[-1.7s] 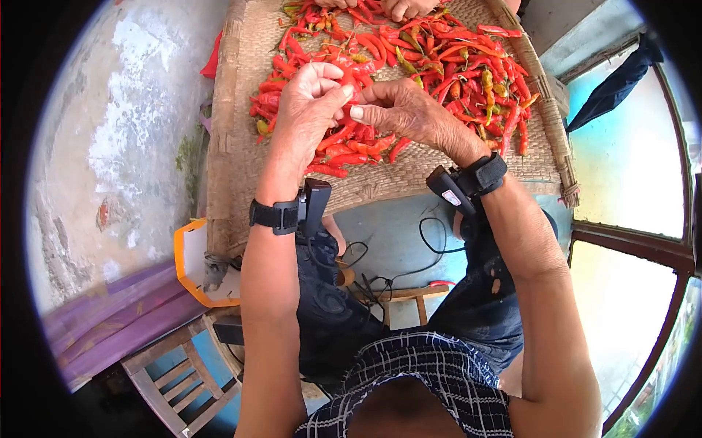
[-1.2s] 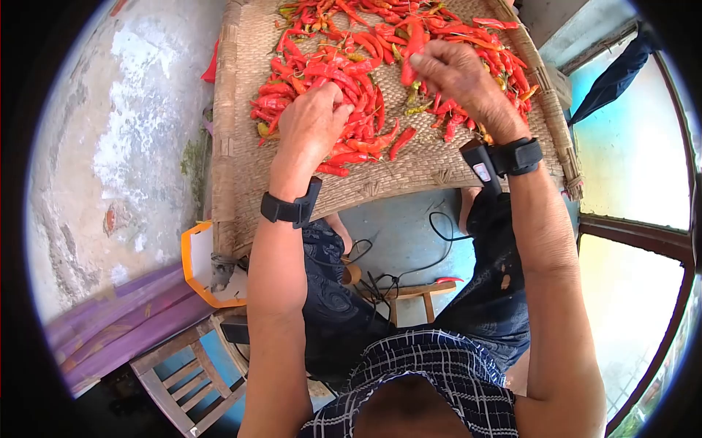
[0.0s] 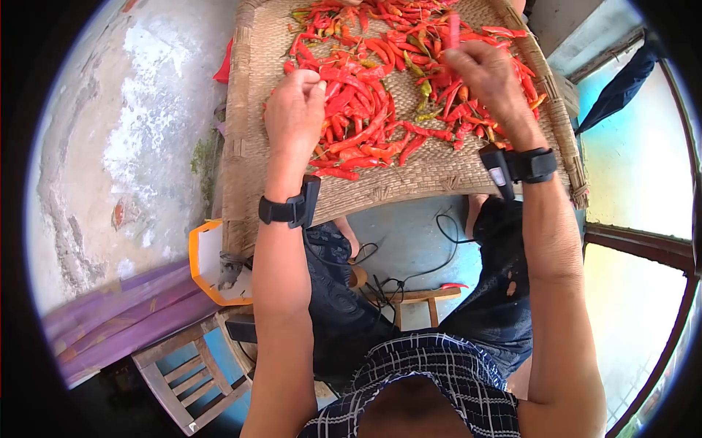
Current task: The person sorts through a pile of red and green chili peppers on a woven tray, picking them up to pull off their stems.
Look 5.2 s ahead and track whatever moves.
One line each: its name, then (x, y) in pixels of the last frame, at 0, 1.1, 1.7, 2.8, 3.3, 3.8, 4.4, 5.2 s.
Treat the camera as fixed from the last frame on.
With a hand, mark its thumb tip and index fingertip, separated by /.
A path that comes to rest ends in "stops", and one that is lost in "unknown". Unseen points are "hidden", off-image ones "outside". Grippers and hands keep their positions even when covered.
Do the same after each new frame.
red chili with stem: hidden (363, 102) (385, 85) (455, 52) hidden hidden hidden hidden
long red chili: hidden hidden hidden hidden hidden (353, 103) (387, 89) hidden
left hand: (324, 82)/(319, 78) (346, 102)/(342, 95) (377, 100)/(375, 90) (378, 122)/(370, 111) (362, 131)/(357, 121) (359, 99)/(358, 99) (405, 103)/(406, 106) (368, 112)/(365, 109)
right hand: (449, 55)/(447, 66) (387, 112)/(395, 103) (412, 95)/(420, 88) (448, 65)/(455, 68) (438, 120)/(440, 113) (449, 107)/(452, 103) (411, 127)/(419, 120) (418, 141)/(413, 138)

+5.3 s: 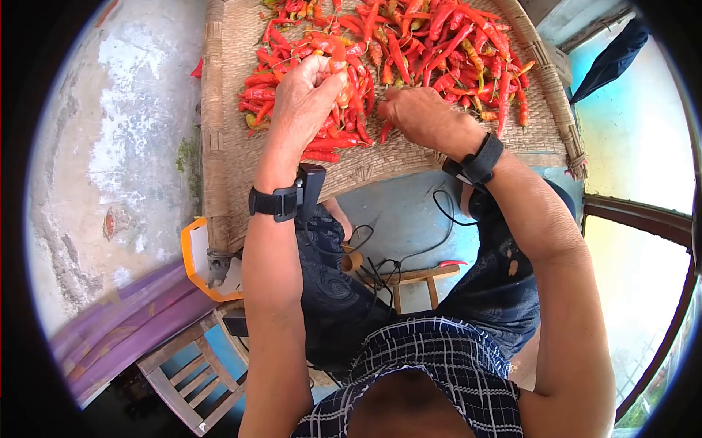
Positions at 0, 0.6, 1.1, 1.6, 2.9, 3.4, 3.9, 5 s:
orange-red chili: (339, 66) (375, 72) (374, 67) (478, 25) hidden hidden hidden hidden
short red chili: (386, 128) (393, 80) hidden hidden hidden hidden hidden hidden
left hand: (344, 76)/(341, 77) (372, 65)/(375, 65) (376, 68)/(376, 69) (345, 142)/(343, 130) (340, 114)/(337, 98) (345, 103)/(349, 95) (367, 122)/(353, 109) (327, 109)/(336, 90)
right hand: (399, 115)/(393, 111) (400, 89)/(400, 78) (387, 96)/(397, 82) (473, 35)/(479, 18) (439, 39)/(442, 27) (356, 109)/(341, 84) outside (431, 18)/(443, 17)

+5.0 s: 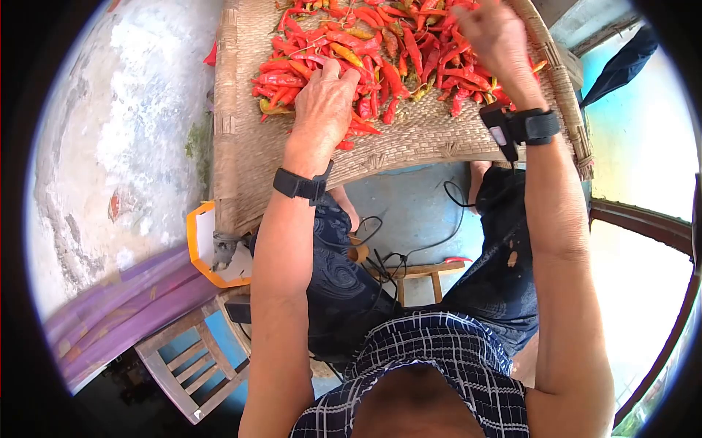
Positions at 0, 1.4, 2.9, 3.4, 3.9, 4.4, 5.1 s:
wrinkled red chili: hidden hidden (297, 71) (321, 60) (307, 59) (327, 61) (323, 61)
left hand: (342, 96)/(352, 78) (363, 81)/(349, 82) (313, 79)/(308, 81) (337, 79)/(341, 79) (324, 67)/(322, 64) (343, 68)/(336, 63) (341, 68)/(330, 59)
right hand: (448, 13)/(460, 13) (435, 37)/(435, 40) (422, 22)/(421, 2) (372, 82)/(352, 57) (400, 62)/(403, 47) (467, 11)/outside (387, 95)/(388, 85)

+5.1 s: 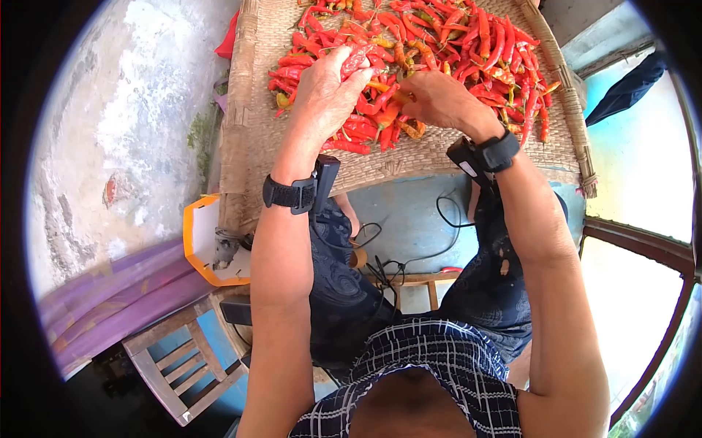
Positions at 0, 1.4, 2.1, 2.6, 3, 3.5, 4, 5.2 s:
wrinkled red chili: (353, 61) (356, 60) (369, 62) (366, 61) (362, 62) (378, 67) stops
left hand: (371, 71)/(359, 61) (371, 70)/(357, 56) (381, 74)/(368, 63) (376, 73)/(360, 61) (374, 74)/(356, 64) (385, 78)/(373, 65) stops
right hand: (408, 103)/(409, 93) (426, 58)/(431, 53) (534, 24)/(527, 21) (432, 85)/(420, 74) (457, 88)/(449, 84) (528, 54)/(527, 54) (437, 84)/(427, 66) (534, 44)/(542, 29)

